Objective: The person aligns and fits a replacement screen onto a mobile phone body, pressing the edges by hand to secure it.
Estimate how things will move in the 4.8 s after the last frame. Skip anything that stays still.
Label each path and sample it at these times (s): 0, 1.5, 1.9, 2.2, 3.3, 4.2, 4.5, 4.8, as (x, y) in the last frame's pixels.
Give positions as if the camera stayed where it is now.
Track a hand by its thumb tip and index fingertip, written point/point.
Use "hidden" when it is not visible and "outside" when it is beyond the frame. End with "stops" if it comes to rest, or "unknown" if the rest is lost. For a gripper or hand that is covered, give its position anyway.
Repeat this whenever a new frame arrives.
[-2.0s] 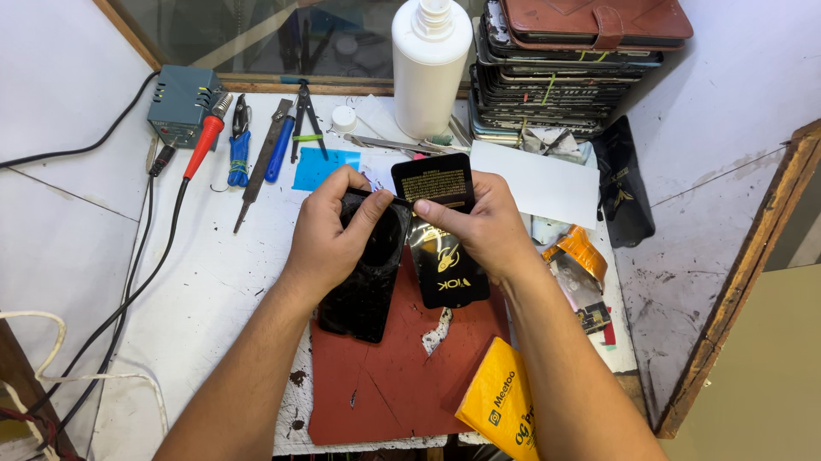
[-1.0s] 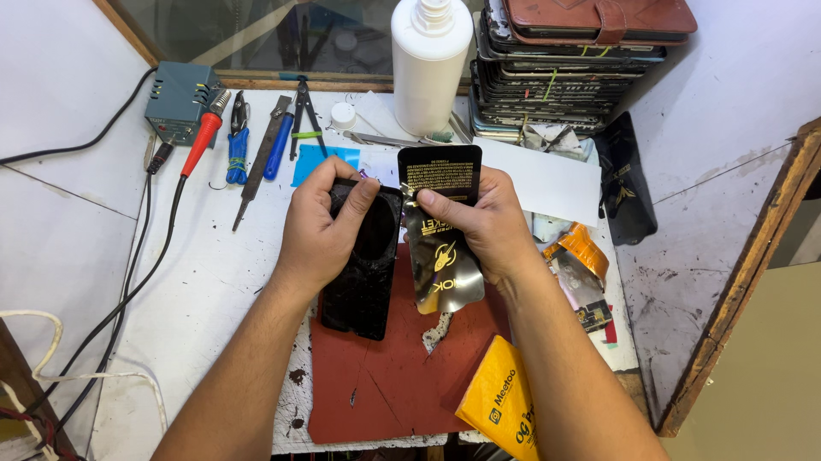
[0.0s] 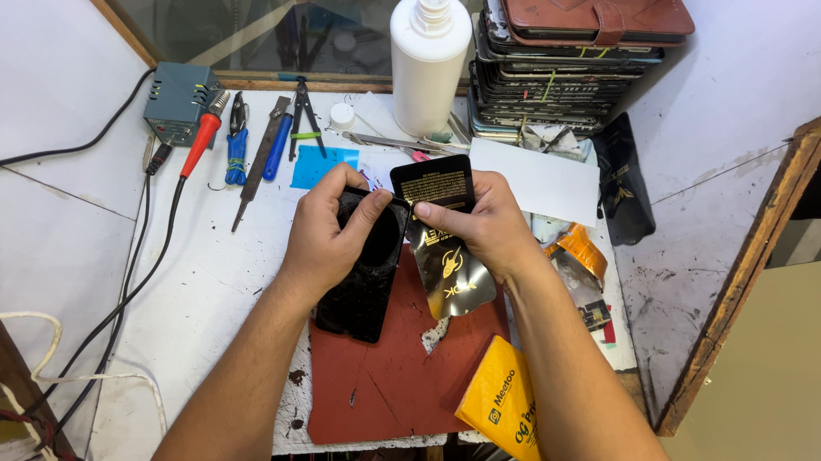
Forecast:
right hand: (420, 211)/(414, 191) (424, 194)/(422, 181) (421, 204)/(417, 186) (418, 207)/(414, 190) (421, 204)/(419, 187) (422, 195)/(421, 184) (421, 202)/(417, 186) (420, 193)/(419, 184)

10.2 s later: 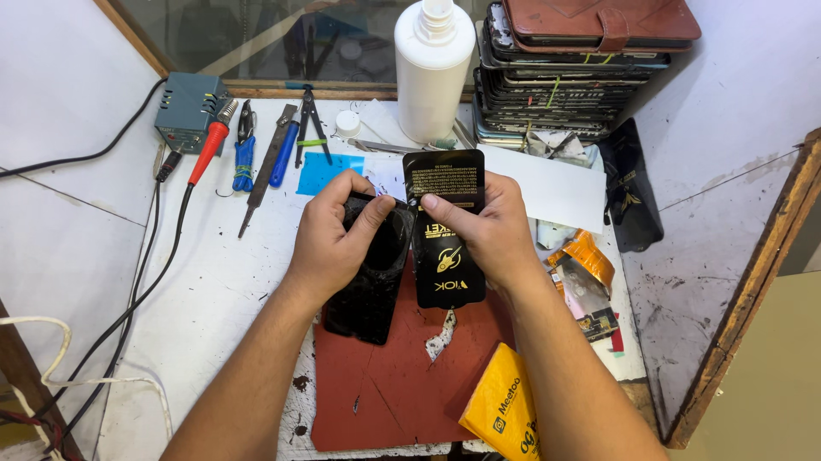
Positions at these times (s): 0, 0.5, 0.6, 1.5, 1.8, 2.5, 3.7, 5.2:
black smartphone: (368, 268) (366, 264) (356, 256) (365, 268) (364, 278) (361, 284) (358, 300) (361, 304)
black plastic sheet with gold lettering: (448, 229) (464, 214) (494, 201) (445, 231) (446, 239) (446, 247) (455, 262) (459, 263)
left hand: (390, 199)/(373, 209) (379, 191)/(365, 203) (365, 183)/(353, 196) (387, 197)/(370, 209) (398, 209)/(381, 217) (401, 222)/(382, 226) (410, 239)/(398, 241) (416, 248)/(408, 249)
right hand: (426, 201)/(423, 189) (451, 182)/(449, 172) (480, 168)/(480, 157) (427, 198)/(424, 191) (426, 210)/(421, 201) (423, 219)/(418, 209) (427, 236)/(417, 224) (429, 242)/(420, 231)

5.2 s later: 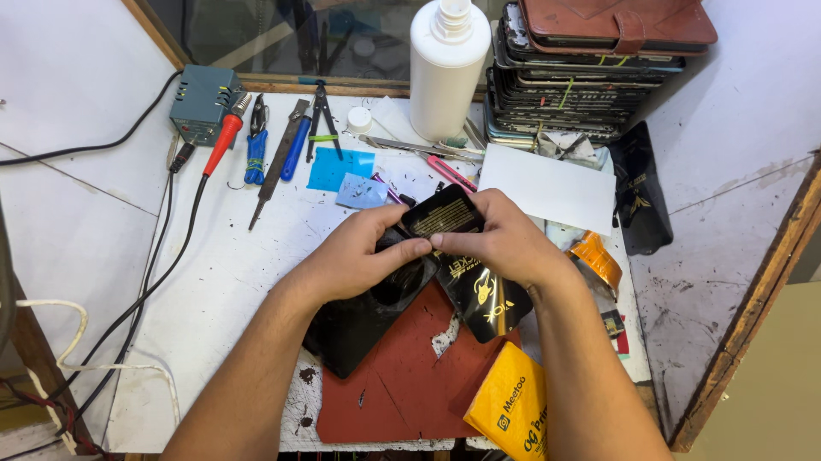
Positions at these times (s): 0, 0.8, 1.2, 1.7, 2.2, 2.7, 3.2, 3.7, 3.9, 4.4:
black smartphone: (368, 300) (368, 284) (394, 215) (380, 197) (383, 205) (385, 205) (380, 204) (389, 208) (384, 202) (368, 237)
black plastic sheet with gold lettering: (467, 261) (458, 245) (475, 213) (459, 179) (468, 190) (468, 188) (459, 188) (468, 189) (458, 188) (452, 211)
left hand: (424, 246)/(416, 246) (415, 222)/(401, 218) (423, 245)/(389, 166) (410, 225)/(362, 136) (396, 238)/(376, 149) (397, 242)/(377, 151) (399, 234)/(371, 149) (408, 244)/(378, 155) (415, 229)/(366, 143) (376, 185)/(376, 192)
right hand: (437, 240)/(428, 229) (434, 223)/(429, 212) (464, 174)/(463, 167) (450, 181)/(445, 182) (455, 196)/(451, 192) (458, 194)/(454, 190) (450, 184)/(447, 188) (459, 192)/(455, 192) (453, 190)/(447, 190) (437, 198)/(433, 204)

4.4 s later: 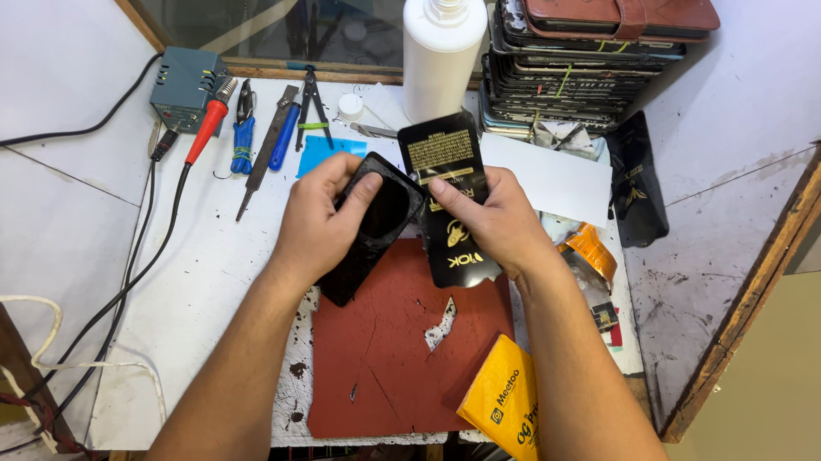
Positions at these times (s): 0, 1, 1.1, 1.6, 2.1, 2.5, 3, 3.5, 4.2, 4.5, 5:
black smartphone: (363, 228) (360, 237) (362, 234) (362, 228) (368, 224) (367, 221) (363, 243) (371, 267) (360, 277) (357, 276) (362, 265)
black plastic sheet with gold lettering: (450, 201) (455, 212) (453, 209) (451, 205) (452, 200) (451, 190) (445, 199) (456, 222) (445, 217) (444, 221) (443, 213)
left hand: (372, 174)/(372, 181) (383, 192)/(389, 185) (383, 188)/(387, 185) (377, 182)/(382, 179) (379, 179)/(380, 178) (377, 174)/(369, 173) (377, 178)/(378, 172) (405, 212)/(398, 193) (405, 223)/(395, 208) (405, 220)/(398, 200) (404, 211)/(391, 147)
right hand: (435, 188)/(430, 194) (434, 198)/(428, 198) (432, 194)/(428, 196) (432, 187)/(430, 193) (433, 183)/(429, 187) (437, 172)/(434, 181) (438, 169)/(426, 167) (434, 191)/(433, 176) (422, 221)/(420, 214) (421, 221)/(420, 216) (427, 184)/(419, 207)

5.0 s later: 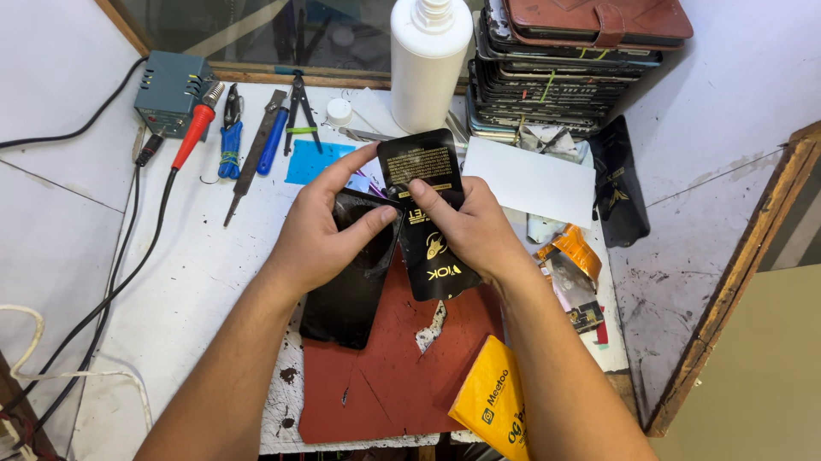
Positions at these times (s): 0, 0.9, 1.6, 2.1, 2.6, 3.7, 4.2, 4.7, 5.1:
black smartphone: (350, 268) (343, 274) (332, 288) (336, 283) (338, 283) (346, 290) (353, 289) (347, 294) (336, 267)
black plastic sheet with gold lettering: (431, 215) (430, 223) (427, 240) (427, 235) (432, 236) (436, 238) (442, 236) (435, 241) (426, 232)
left hand: (392, 214)/(378, 151) (391, 228)/(393, 181) (392, 248)/(390, 159) (393, 243)/(389, 157) (397, 246)/(395, 158) (402, 242)/(384, 150) (409, 241)/(390, 145) (404, 250)/(394, 154) (378, 244)/(365, 159)
right hand: (415, 187)/(407, 209) (408, 225)/(404, 209) (403, 237)/(397, 217) (404, 232)/(398, 217) (408, 232)/(402, 216) (413, 232)/(407, 216) (419, 231)/(413, 216) (415, 237)/(407, 199) (410, 231)/(401, 208)

